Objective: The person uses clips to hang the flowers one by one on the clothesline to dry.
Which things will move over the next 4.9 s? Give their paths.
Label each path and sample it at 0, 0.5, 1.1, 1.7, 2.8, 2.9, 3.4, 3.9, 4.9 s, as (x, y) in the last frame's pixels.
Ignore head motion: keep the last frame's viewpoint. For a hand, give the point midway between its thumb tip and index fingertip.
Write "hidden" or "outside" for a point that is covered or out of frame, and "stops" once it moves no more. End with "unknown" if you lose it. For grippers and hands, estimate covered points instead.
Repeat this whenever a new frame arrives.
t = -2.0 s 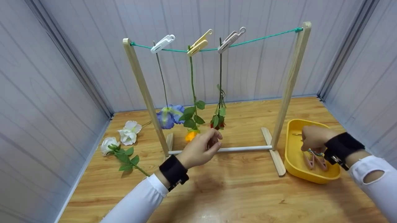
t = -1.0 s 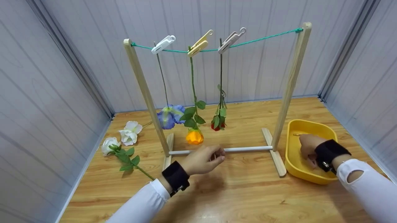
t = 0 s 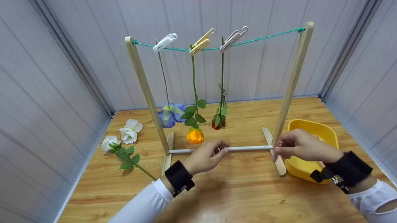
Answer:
pink clothespin: (275, 152) (249, 149) (240, 147) (236, 153) (239, 157) (239, 157) (242, 159) (243, 161) (245, 161)
white iris flower: (133, 129) (133, 129) (133, 129) (133, 129) (133, 129) (133, 129) (133, 129) (133, 129) (139, 125)
left hand: (227, 148) (235, 148) (236, 151) (231, 155) (169, 122) (155, 117) (129, 109) (132, 122) (135, 134)
right hand: (273, 151) (251, 149) (243, 150) (234, 152) (239, 160) (240, 161) (243, 163) (245, 165) (246, 165)

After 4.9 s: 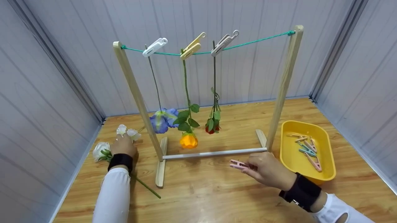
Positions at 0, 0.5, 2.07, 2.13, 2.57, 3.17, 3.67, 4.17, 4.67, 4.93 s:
pink clothespin: (239, 165) (240, 165) (239, 166) (239, 166) (240, 166) (240, 165) (242, 160) (246, 147) (253, 123) hidden
white iris flower: (129, 133) (133, 134) (134, 174) (136, 173) (142, 170) (135, 171) (122, 156) hidden (181, 148) hidden
left hand: (127, 140) (129, 140) (140, 140) (141, 141) (145, 155) (138, 139) (121, 113) (132, 106) (176, 107) unknown
right hand: (241, 169) (241, 169) (240, 169) (240, 170) (242, 169) (241, 170) (243, 164) (249, 151) (258, 129) unknown

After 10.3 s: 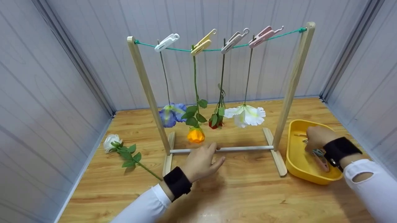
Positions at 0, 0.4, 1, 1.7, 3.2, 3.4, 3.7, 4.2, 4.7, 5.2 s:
light blue clothespin: (318, 153) hidden hidden (301, 126) (243, 147) (242, 147) (239, 150) (238, 156) (235, 154) (242, 154)
left hand: (220, 153) (219, 157) (221, 157) (222, 155) (237, 152) (236, 152) (233, 153) (232, 155) (230, 152) (194, 147)
right hand: (308, 146) (308, 145) (308, 146) (298, 133) (240, 149) (240, 148) (239, 149) (238, 155) (239, 156) (246, 156)

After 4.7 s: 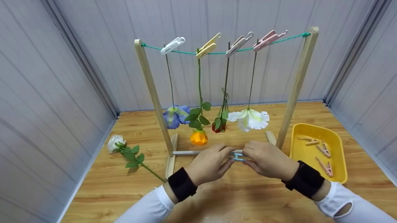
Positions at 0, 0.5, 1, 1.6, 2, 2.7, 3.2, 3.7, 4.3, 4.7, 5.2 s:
light blue clothespin: (238, 157) (245, 157) (245, 159) (244, 163) (245, 163) (245, 164) (247, 162) (252, 155) (262, 139) (272, 127) (287, 106)
white rose with leafy stem: (133, 157) (133, 157) (133, 157) (132, 155) (132, 155) (136, 157) (142, 161) (157, 159) (191, 156) (215, 149) (239, 138)
left hand: (233, 155) (197, 149) (167, 155) (148, 167) (148, 168) (155, 165) (166, 160) (181, 156) (206, 138) (224, 130) (249, 112)
right hand: (242, 159) (249, 159) (250, 161) (248, 166) (249, 166) (249, 167) (252, 165) (256, 158) (268, 144) (278, 134) (292, 113)

